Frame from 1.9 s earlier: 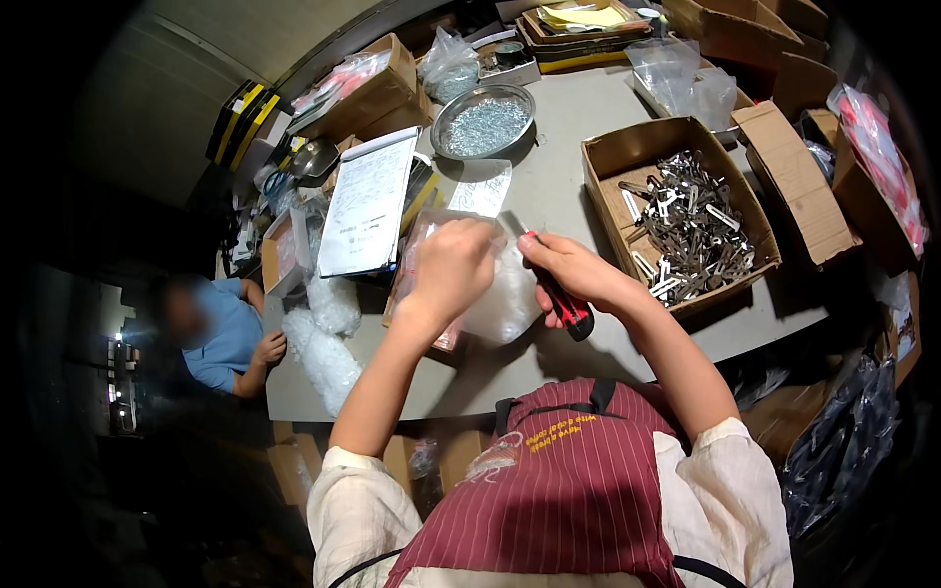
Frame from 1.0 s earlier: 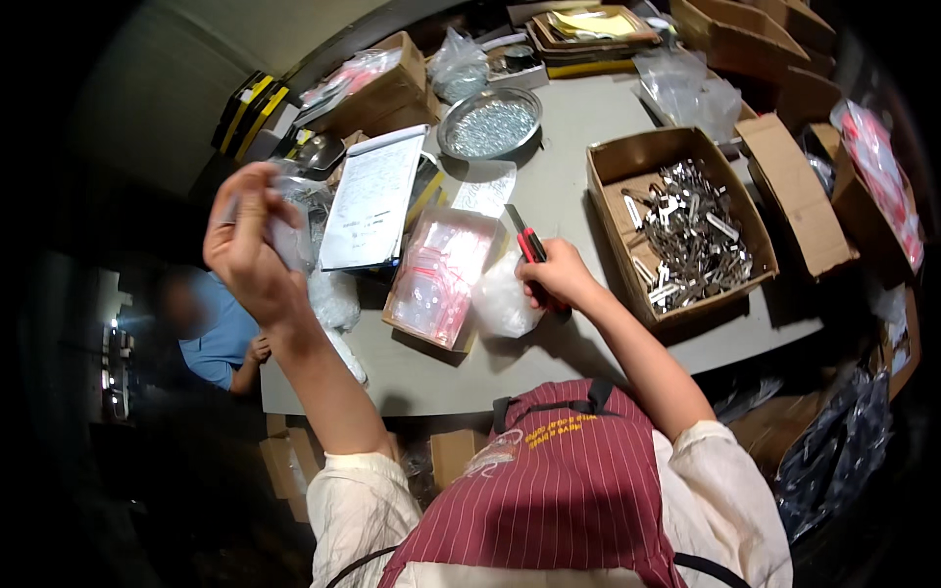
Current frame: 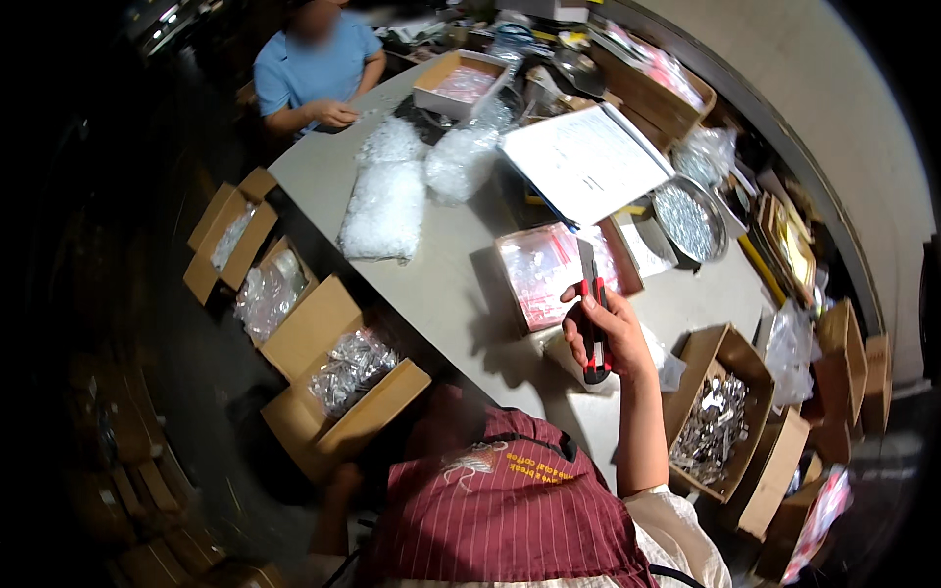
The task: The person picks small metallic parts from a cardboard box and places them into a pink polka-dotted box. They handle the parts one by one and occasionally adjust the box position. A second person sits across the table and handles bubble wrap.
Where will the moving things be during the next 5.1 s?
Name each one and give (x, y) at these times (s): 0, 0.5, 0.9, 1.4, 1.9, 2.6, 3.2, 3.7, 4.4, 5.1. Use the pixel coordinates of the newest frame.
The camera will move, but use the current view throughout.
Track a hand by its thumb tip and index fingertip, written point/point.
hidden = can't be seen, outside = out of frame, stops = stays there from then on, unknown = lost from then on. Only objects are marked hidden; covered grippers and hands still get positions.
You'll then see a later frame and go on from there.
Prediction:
red and black utility knife: (591, 309) (545, 318) (516, 334) (441, 287) (444, 253) stops
clear bag of white plastic plugs: (576, 360) (576, 360) (576, 360) (621, 365) (621, 368) (612, 361) (680, 326) (668, 319) (686, 313) (688, 308)
left hand: (358, 474)/(355, 474) (372, 388)/(368, 389) (513, 350)/(528, 354) (440, 292)/(449, 286) (444, 262)/(449, 261) (545, 392)/(556, 375) (593, 340)/(604, 340) (650, 374)/(650, 330) (605, 361)/(621, 355) (523, 348)/(538, 332)
right hand: (587, 296)/(567, 297) (552, 319)/(519, 285) (519, 335)/(513, 307) (689, 383)/(671, 371) (669, 391)/(689, 368) (638, 409)/(638, 397) (730, 341)/(726, 330) (676, 295)/(695, 283) (721, 279)/(729, 276) (670, 314)/(665, 317)

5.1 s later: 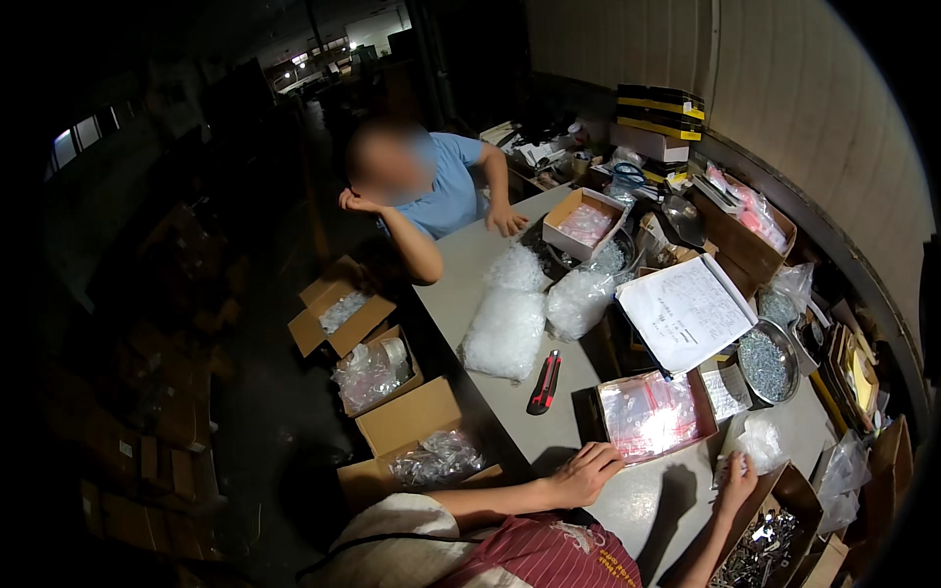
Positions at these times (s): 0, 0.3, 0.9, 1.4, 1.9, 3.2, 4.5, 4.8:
handful of white plastic plugs: (726, 467) (704, 483) (692, 490) (706, 505) stops
small clear zip bag: hidden hidden (647, 418) (667, 442) (636, 512) (645, 511) (615, 517) (619, 516)
left hand: (604, 475)/(620, 462) (634, 462)/(642, 452) (645, 430)/(649, 427) (660, 430)/(665, 427) (639, 500)/(635, 494) (634, 521)/(648, 505) (624, 533)/(631, 518) (626, 533)/(633, 521)
right hand: (738, 451)/(733, 454) (701, 478)/(708, 476) (690, 495)/(708, 480) (681, 453)/(683, 448) (664, 510)/(663, 510) (661, 524)/(667, 506) (757, 513)/(759, 512) (772, 509)/(775, 501)

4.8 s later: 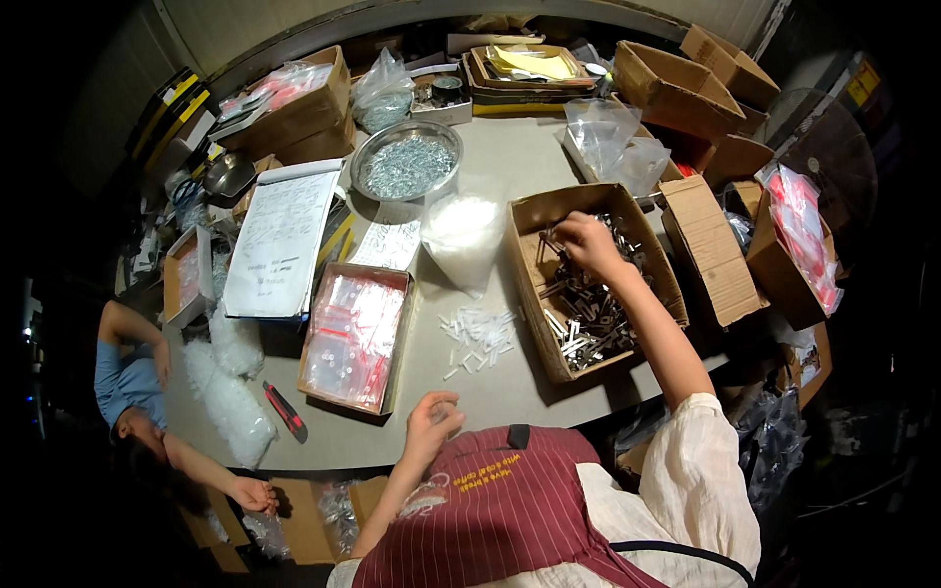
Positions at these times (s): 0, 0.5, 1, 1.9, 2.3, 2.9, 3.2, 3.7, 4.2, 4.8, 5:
small clear zip bag: (441, 415) (440, 414) (439, 413) (437, 410) (438, 408) (453, 392) (464, 375) (448, 391) (447, 376) (397, 380) (398, 376)
flat metal bracket: hidden hidden hidden hidden (553, 249) (521, 299) (460, 349) (447, 390) (449, 380) (400, 377) (401, 380)
left hand: (464, 417)/(458, 400) (461, 414)/(455, 399) (459, 413)/(452, 396) (457, 410)/(450, 396) (457, 410)/(450, 394) (471, 386)/(457, 373) (478, 373)/(468, 357) (473, 396)/(459, 366) (442, 385)/(446, 362) (376, 404)/(391, 392) (384, 402)/(389, 388)
right hand: (563, 241)/(557, 234) (557, 258)/(555, 254) (569, 290)/(560, 282) (560, 267)/(554, 263) (555, 276)/(552, 268) (518, 307)/(523, 297) (481, 390)/(473, 378) (479, 396)/(456, 387) (461, 369)/(448, 346) (429, 359)/(431, 346) (422, 361)/(423, 349)

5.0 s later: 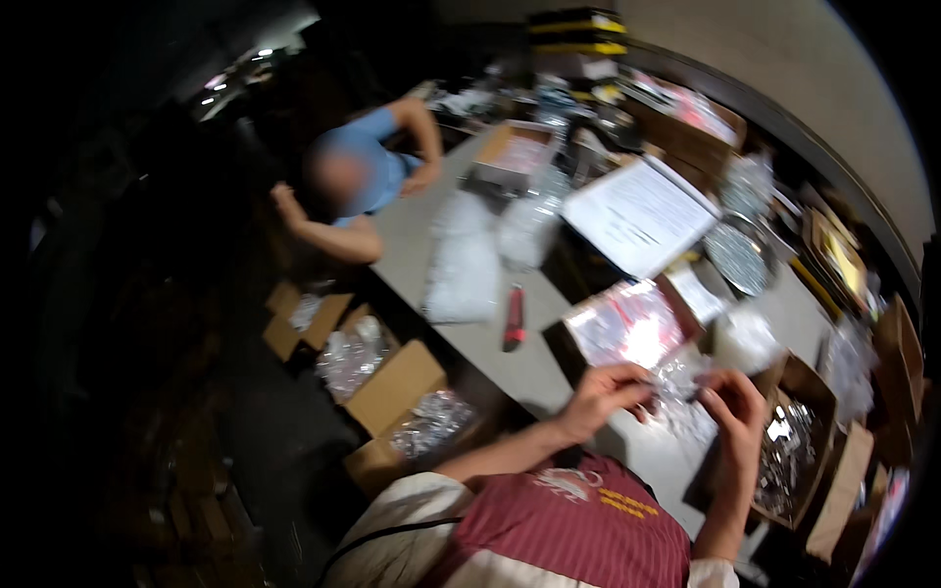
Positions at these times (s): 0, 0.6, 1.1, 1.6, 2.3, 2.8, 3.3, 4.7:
small clear zip bag: (673, 387) (625, 384) (622, 385) (614, 383) (552, 342) (475, 346) (451, 409) hidden
flat metal bracket: (672, 391) (642, 394) (618, 396) (590, 378) (554, 354) (487, 350) hidden hidden
small clear zip bag: hidden hidden hidden hidden hidden (630, 334) (640, 346) (611, 392)
left hand: (640, 393)/(652, 388) (611, 380)/(614, 360) (611, 371)/(608, 365) (607, 375)/(605, 368) (537, 318)/(548, 318) (450, 330)/(467, 325) (436, 402)/(437, 400) (599, 387)/(589, 377)
right hand: (704, 393)/(709, 386) (642, 386)/(646, 375) (633, 389)/(641, 374) (616, 381)/(623, 374) (618, 343)/(626, 342) (632, 356)/(629, 333) (644, 341)/(641, 331) (624, 408)/(616, 374)

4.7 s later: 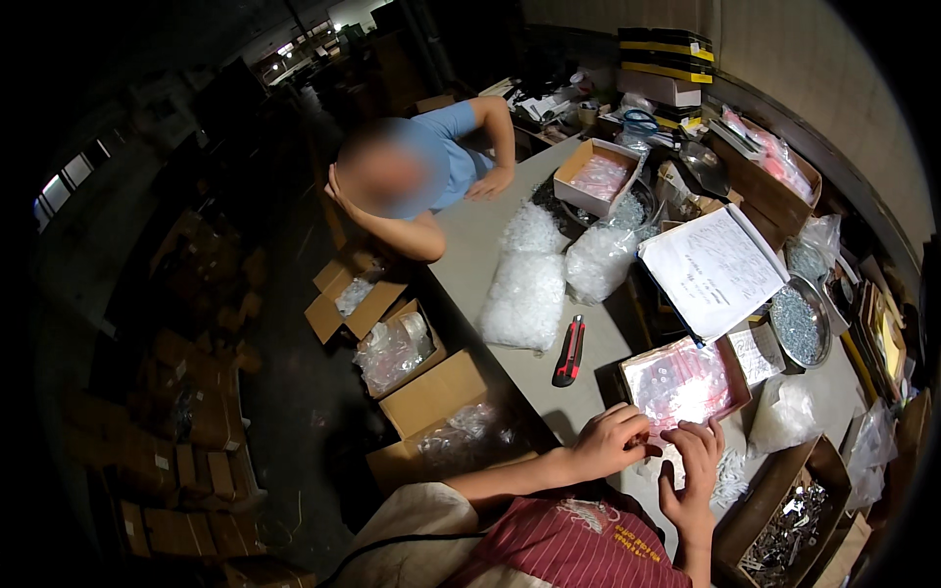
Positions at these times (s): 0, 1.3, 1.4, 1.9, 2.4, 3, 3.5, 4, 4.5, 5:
small clear zip bag: (660, 453) (657, 462) (665, 465) (658, 475) (674, 486) (685, 492) (663, 477) (647, 460) (650, 471) (661, 472)
flat metal bracket: hidden hidden hidden hidden hidden hidden hidden hidden (765, 485) (797, 491)
left hand: (650, 444)/(643, 432) (657, 470)/(660, 460) (663, 473)/(665, 465) (662, 482)/(666, 477) (678, 497)/(685, 485) (691, 504)/(698, 490) (672, 488)/(675, 479) (658, 470)/(662, 459) (661, 481)/(664, 472) (670, 484)/(674, 474)
right hand: (669, 471)/(671, 438) (704, 476)/(730, 453) (703, 475)/(722, 456) (724, 484)/(732, 467) (721, 499)/(719, 488) (719, 514)/(726, 477) (785, 497)/(791, 493) (790, 479)/(796, 476) (769, 492)/(771, 491) (808, 487)/(806, 488)

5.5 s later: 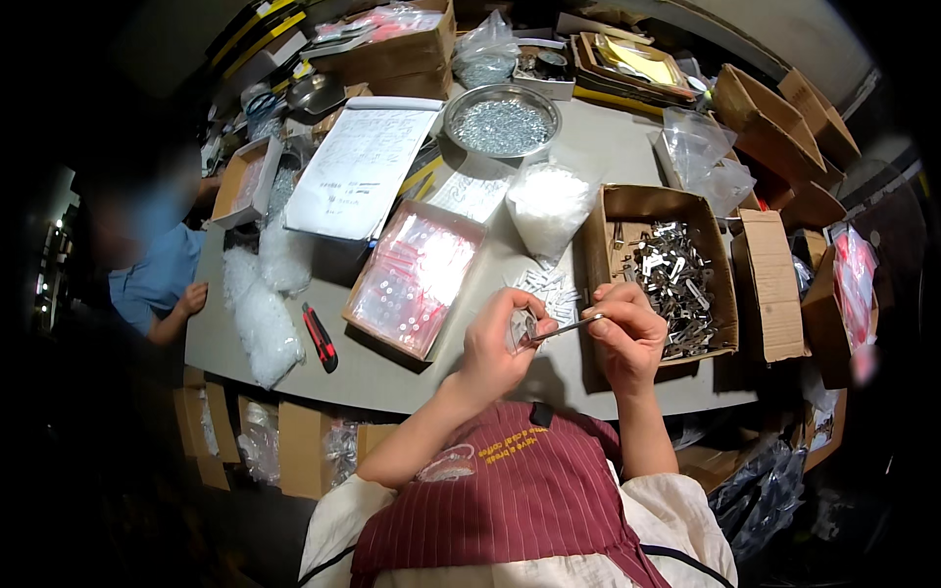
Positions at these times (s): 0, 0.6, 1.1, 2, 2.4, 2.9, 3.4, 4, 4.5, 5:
small clear zip bag: (522, 329) (506, 328) (503, 314) (432, 372) (323, 419) hidden hidden hidden hidden hidden
flat metal bracket: (568, 328) (508, 327) (497, 303) (359, 399) (327, 422) hidden hidden hidden hidden hidden
small clear zip bag: hidden hidden hidden hidden (440, 261) (435, 258) (468, 316) (448, 387) (470, 361) (452, 364)
left hand: (549, 325)/(536, 311) (531, 345)/(537, 313) (497, 317)/(527, 318) (413, 361)/(411, 358) (314, 417)/(311, 415) (363, 390)/(359, 384) (444, 344)/(448, 330) (443, 374)/(442, 377) (471, 362)/(460, 364) (467, 371)/(447, 360)
right hand: (593, 329)/(590, 312) (528, 338)/(519, 311) (521, 274)/(521, 278) (445, 363)/(450, 355) (438, 262)/(445, 251) (447, 247)/(445, 249) (489, 301)/(485, 299) (491, 314)/(500, 306) (499, 313)/(508, 309) (496, 343)/(494, 329)

